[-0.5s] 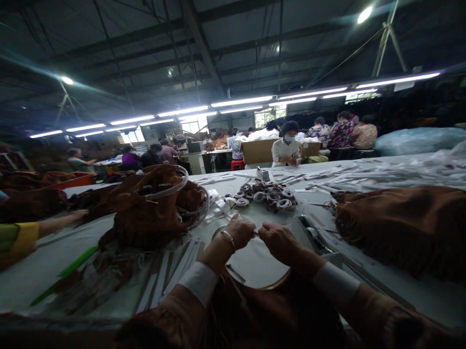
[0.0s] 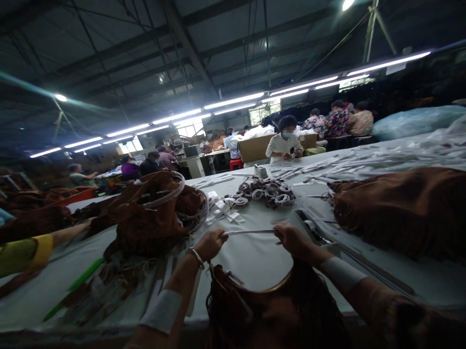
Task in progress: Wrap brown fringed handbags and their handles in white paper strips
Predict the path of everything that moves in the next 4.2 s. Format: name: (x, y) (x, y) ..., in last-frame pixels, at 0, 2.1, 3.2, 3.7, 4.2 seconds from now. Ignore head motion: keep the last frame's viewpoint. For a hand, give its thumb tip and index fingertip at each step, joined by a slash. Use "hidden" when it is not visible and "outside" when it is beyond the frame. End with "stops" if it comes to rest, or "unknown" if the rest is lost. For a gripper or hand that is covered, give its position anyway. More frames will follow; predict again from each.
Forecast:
brown fringed handbag with ring handles: (268, 312) (272, 264) hidden hidden (305, 292)
coiled strap wrapped in white paper: hidden (258, 201) hidden hidden (246, 240)
left hand: (229, 236)/(224, 242) (230, 227)/(229, 236) unknown
right hand: (277, 232)/(275, 236) (262, 210)/(261, 212) unknown

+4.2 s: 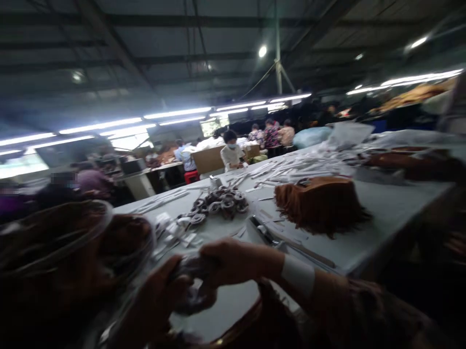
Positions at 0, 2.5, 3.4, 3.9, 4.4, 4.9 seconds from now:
brown fringed handbag with ring handles: (262, 327) (246, 323) outside outside outside outside
coiled strap wrapped in white paper: (194, 284) (190, 292) (158, 335) outside outside outside
white and brown paper strip: hidden hidden (181, 271) (182, 271) (186, 280) hidden
left hand: (186, 276)/(184, 277) (177, 273)/(177, 293) (180, 280)/(166, 264) (179, 278)/(186, 294) (181, 284)/(190, 297) (200, 301)/(201, 313)

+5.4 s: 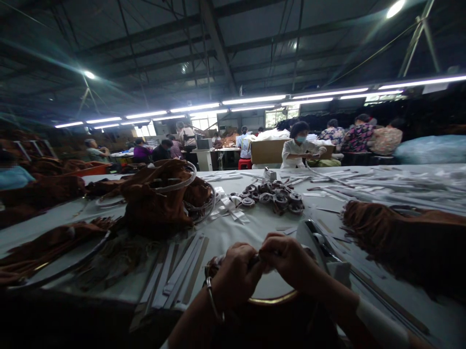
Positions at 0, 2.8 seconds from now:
brown fringed handbag with ring handles: (273, 323) (314, 305)
right hand: (261, 255)/(262, 262) (320, 260)/(316, 269)

